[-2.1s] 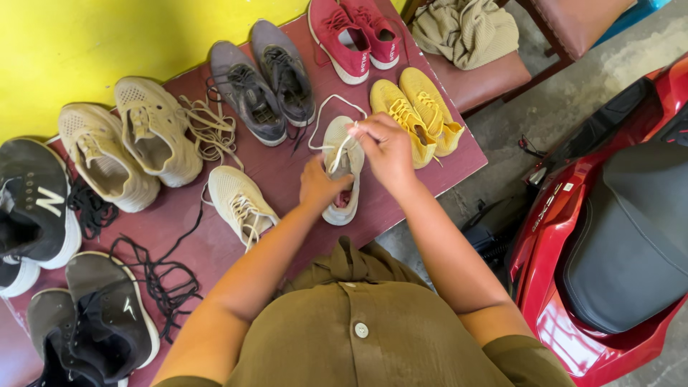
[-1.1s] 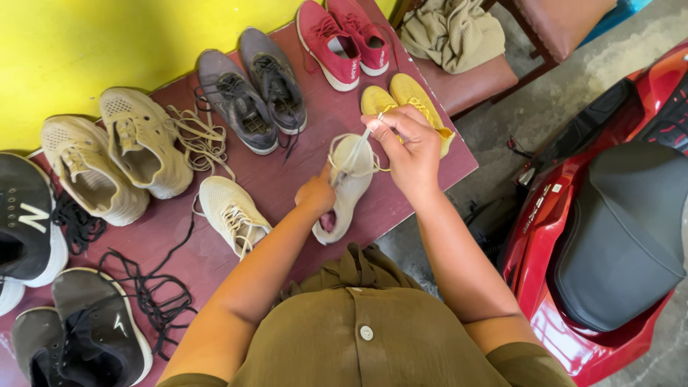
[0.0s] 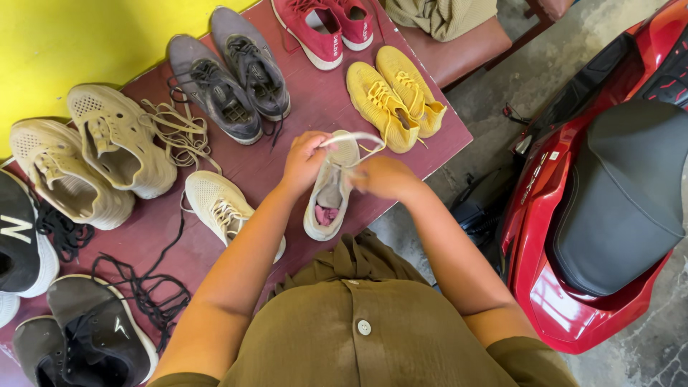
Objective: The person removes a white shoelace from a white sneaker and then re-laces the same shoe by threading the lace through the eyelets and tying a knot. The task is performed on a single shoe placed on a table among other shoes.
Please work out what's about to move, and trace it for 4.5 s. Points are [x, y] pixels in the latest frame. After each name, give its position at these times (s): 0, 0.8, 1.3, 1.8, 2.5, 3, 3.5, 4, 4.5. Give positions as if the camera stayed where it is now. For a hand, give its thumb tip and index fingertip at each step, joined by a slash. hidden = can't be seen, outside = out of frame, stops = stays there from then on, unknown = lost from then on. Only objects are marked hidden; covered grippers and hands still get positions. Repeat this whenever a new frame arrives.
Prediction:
white knit sneaker: [332, 186] [341, 181] [334, 172] [326, 188] [316, 189] [316, 185] [311, 181] [316, 186] [322, 187]
white shoelace: [355, 145] [342, 160] [334, 156] [347, 156] [332, 173] [331, 171] [332, 154] [319, 154] [321, 166]
left hand: [323, 152]/[332, 148] [346, 173]/[338, 149] [341, 173]/[318, 137] [334, 177]/[314, 149] [323, 133]/[319, 141] [324, 124]/[316, 134] [326, 128]/[325, 123] [329, 173]/[322, 155] [334, 187]/[312, 151]
right hand: [353, 184]/[363, 189] [339, 161]/[347, 178] [353, 149]/[363, 174] [368, 126]/[369, 150] [349, 154]/[352, 163] [347, 155]/[348, 156] [347, 131]/[352, 129] [319, 128]/[311, 138] [328, 166]/[333, 173]

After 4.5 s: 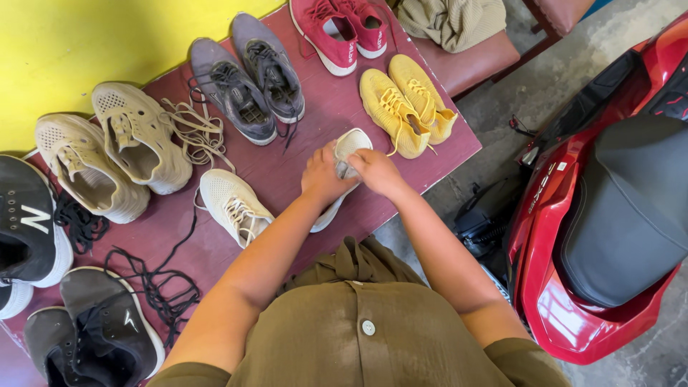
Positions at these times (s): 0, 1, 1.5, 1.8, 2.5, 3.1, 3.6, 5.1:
white knit sneaker: [342, 180] [335, 173] [335, 174] [336, 173] [324, 170] [317, 181] [311, 162] [309, 194]
white shoelace: [343, 158] [338, 167] [336, 155] [338, 153] [340, 136] [347, 140] [338, 137] [328, 165]
left hand: [354, 180]/[334, 145] [344, 165]/[336, 149] [340, 167]/[320, 136] [339, 168]/[319, 136] [334, 150]/[324, 130] [327, 136]/[331, 149] [326, 147]/[337, 155] [330, 181]/[343, 168]
right hand: [350, 158]/[354, 166] [336, 179]/[342, 189] [348, 150]/[346, 163] [351, 150]/[355, 167] [350, 121]/[350, 112] [353, 129]/[351, 129] [299, 143]/[303, 133] [358, 176]/[350, 169]

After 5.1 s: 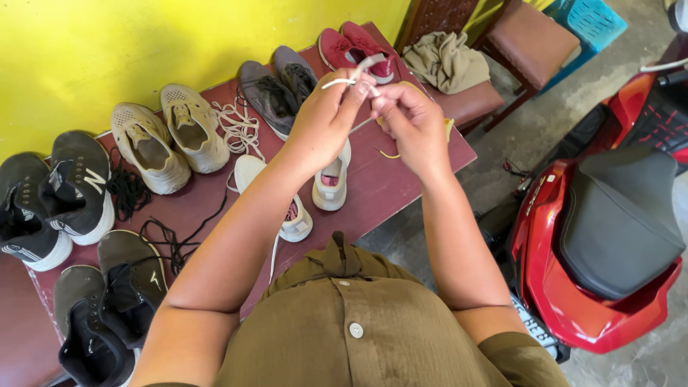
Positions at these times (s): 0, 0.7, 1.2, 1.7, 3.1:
white knit sneaker: [333, 170] [333, 170] [333, 170] [329, 155] [328, 162]
white shoelace: [360, 84] [364, 105] [352, 133] [358, 141] [366, 145]
left hand: [363, 83]/[371, 85] [350, 93]/[366, 92] [326, 148]/[321, 130] [328, 143]/[332, 133] [332, 158]/[328, 153]
right hand: [380, 101]/[374, 96] [362, 123]/[357, 130] [354, 63]/[351, 69] [355, 75]/[362, 84] [373, 115]/[366, 113]

